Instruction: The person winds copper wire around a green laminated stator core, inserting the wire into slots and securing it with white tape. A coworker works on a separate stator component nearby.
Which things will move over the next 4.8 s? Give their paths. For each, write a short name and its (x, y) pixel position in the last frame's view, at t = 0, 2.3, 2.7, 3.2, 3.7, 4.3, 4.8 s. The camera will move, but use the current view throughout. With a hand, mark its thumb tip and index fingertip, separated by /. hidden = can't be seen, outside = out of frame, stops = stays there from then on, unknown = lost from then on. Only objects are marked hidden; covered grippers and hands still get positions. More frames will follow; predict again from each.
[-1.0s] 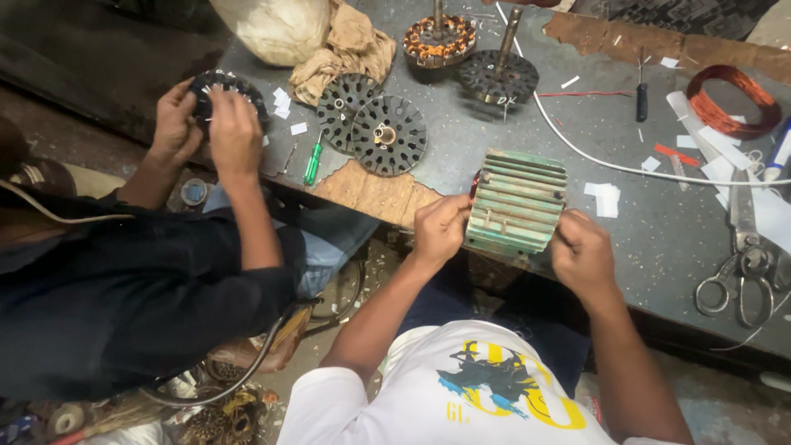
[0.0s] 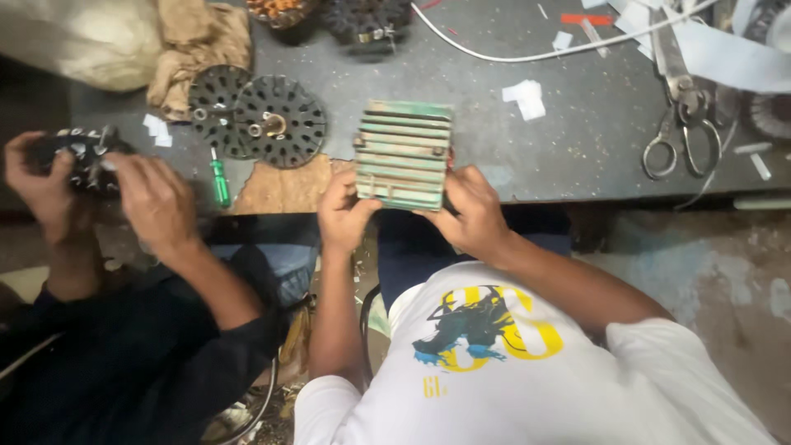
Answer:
green finned stator housing: (403, 155) (423, 164) (422, 154) (425, 156) (407, 151) stops
copper wire coil: hidden (625, 20) (585, 134) (583, 135) (645, 99) (576, 208) (532, 204)
copper wire coil: hidden (620, 32) (576, 146) stops
left hand: (383, 201)/(372, 171) (463, 130)/(461, 103) (468, 123)/(463, 98) (468, 123)/(463, 101) (478, 114)/(477, 99) (518, 214)/(535, 234) (471, 206)/(493, 223)
right hand: (424, 214)/(429, 184) outside/(682, 3) (608, 126)/(619, 114) (585, 126)/(591, 122) (661, 97)/(667, 90) (565, 201)/(576, 195) (581, 259)/(581, 226)

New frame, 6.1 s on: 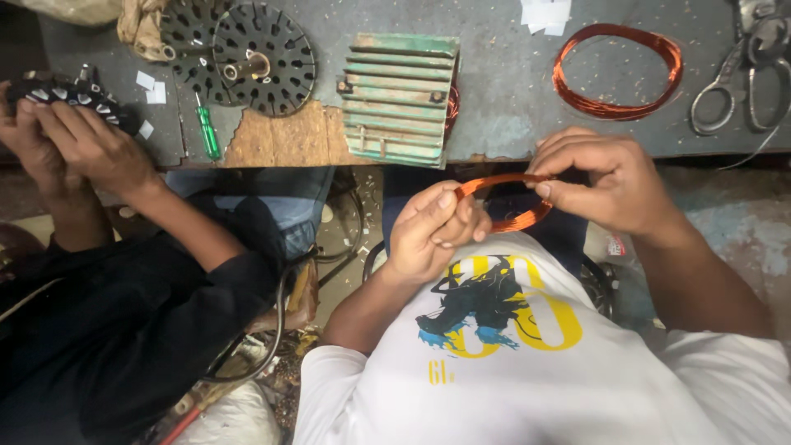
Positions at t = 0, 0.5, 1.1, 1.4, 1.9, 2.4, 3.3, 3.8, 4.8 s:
copper wire coil: (504, 203) (480, 186) (473, 176) (467, 184) (476, 220) (469, 226) (468, 199) (456, 192) (477, 208)
left hand: (442, 190)/(459, 216) (420, 172)/(444, 191) (401, 168)/(426, 192) (400, 178)/(432, 171) (431, 270)/(406, 244) (419, 256)/(396, 250) (418, 242)/(419, 208) (414, 194)/(396, 189) (410, 233)/(407, 217)
right hand: (540, 191)/(537, 179) (501, 213)/(490, 187) (524, 192)/(509, 175) (531, 198)/(523, 178) (537, 244)/(536, 207) (527, 236)/(525, 218) (522, 209)/(529, 184) (512, 200)/(513, 187) (549, 206)/(536, 197)

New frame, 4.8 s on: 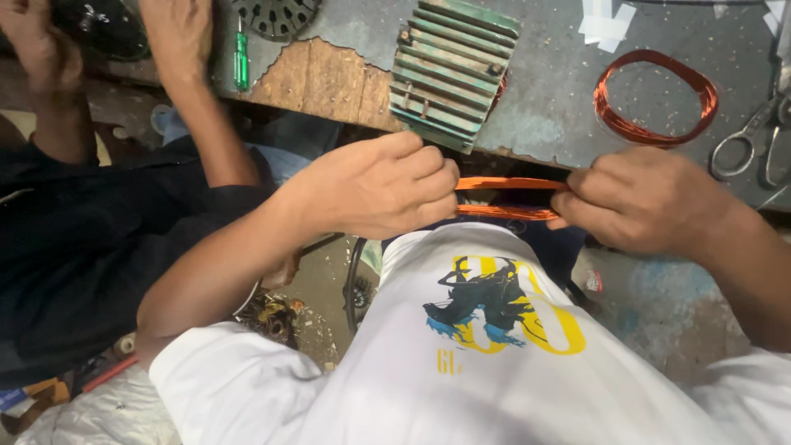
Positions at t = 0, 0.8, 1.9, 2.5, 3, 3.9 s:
green finned stator housing: (452, 74) (452, 74) (440, 60) (429, 61) (389, 56) (377, 55)
copper wire coil: (507, 198) (499, 196) (511, 77) (488, 68) (462, 66) (451, 67)
left hand: (434, 207)/(436, 189) (462, 223)/(435, 204) (366, 78)/(377, 72) (381, 59)/(387, 40) (337, 52)/(334, 21) (337, 74)/(336, 37)
right hand: (575, 214)/(565, 201) (513, 223)/(515, 199) (535, 106)/(535, 96) (505, 95)/(510, 80) (500, 91)/(503, 81) (497, 86)/(500, 84)

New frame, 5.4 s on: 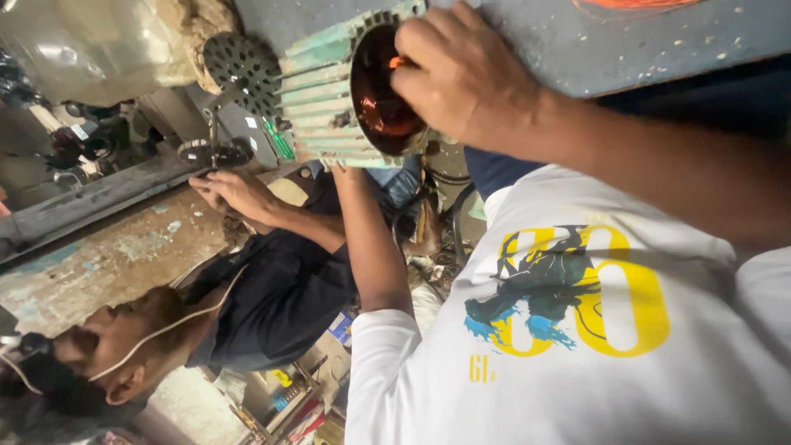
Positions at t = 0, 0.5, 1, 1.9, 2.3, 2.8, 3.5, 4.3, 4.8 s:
green finned stator housing: (350, 93) (359, 94) (407, 103) (407, 103) (407, 103) (374, 92) (364, 92) (376, 85) (369, 100)
copper wire coil: (395, 66) (404, 64) (420, 64) (420, 64) (420, 64) (420, 64) (415, 54) (414, 56) (418, 63)
small white insulation paper strip: hidden hidden outside (231, 119) (268, 106) (404, 105) hidden hidden hidden
left hand: (347, 102)/(331, 84) (335, 106)/(318, 76) (262, 130)/(233, 119) (234, 140)/(202, 104) (265, 130)/(261, 106) (341, 118)/(329, 94) (335, 104)/(329, 84) (364, 121)/(352, 99) (339, 99)/(335, 103)
right hand: (414, 91)/(423, 87) (413, 112)/(406, 99) outside (260, 125)/(220, 105) (278, 112)/(285, 104) (432, 108)/(424, 98) (434, 89)/(427, 75) (428, 87)/(436, 81) (429, 85)/(420, 83)

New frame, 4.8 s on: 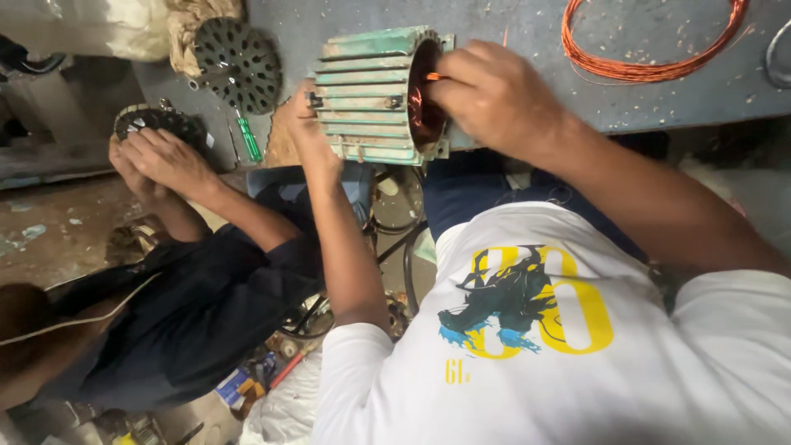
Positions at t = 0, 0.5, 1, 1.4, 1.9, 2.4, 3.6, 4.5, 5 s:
copper wire coil: (431, 78) (433, 66) (439, 70) (444, 76) (444, 74) (447, 72) (444, 65) (438, 67) (420, 80)
left hand: (338, 91)/(334, 93) (347, 82)/(342, 77) (352, 84)/(346, 85) (347, 85)/(340, 91) (347, 86)/(337, 88) (344, 86)/(335, 88) (346, 87)/(336, 92) (343, 81)/(332, 89) (342, 84)/(329, 92)
right hand: (445, 94)/(439, 91) (454, 80)/(448, 71) (450, 46)/(452, 51) (439, 60)/(449, 58) (456, 56)/(465, 49) (450, 66)/(461, 69) (472, 69)/(468, 55) (482, 47)/(469, 39) (447, 68)/(438, 64)

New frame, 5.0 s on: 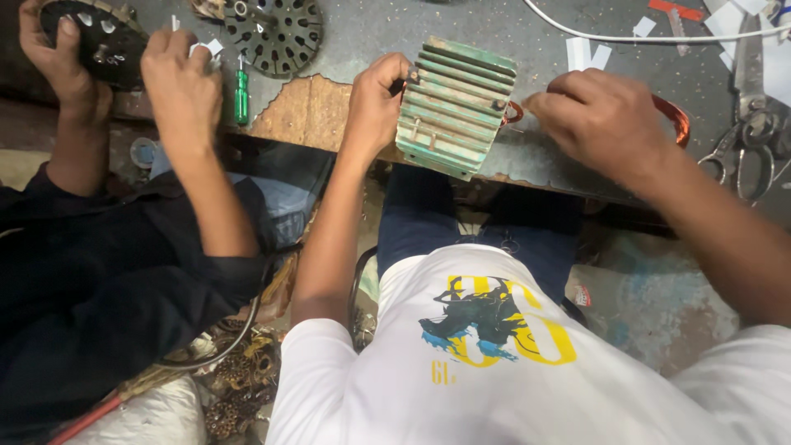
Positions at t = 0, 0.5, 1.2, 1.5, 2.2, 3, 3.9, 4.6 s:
green finned stator housing: (456, 108) (460, 107) (465, 155) (461, 123) (444, 104) (469, 87) (472, 86) (474, 82)
left hand: (424, 84)/(409, 85) (420, 86)/(412, 80) (432, 134)/(443, 124) (435, 121)/(441, 117) (405, 100)/(411, 90) (415, 69)/(424, 54) (453, 74)/(468, 52) (437, 74)/(436, 56)
right hand: (541, 112)/(538, 106) (553, 120)/(580, 81) (502, 152)/(498, 141) (501, 130)/(500, 133) (518, 115)/(525, 114) (517, 93)/(518, 89) (487, 88)/(489, 61) (496, 80)/(493, 56)

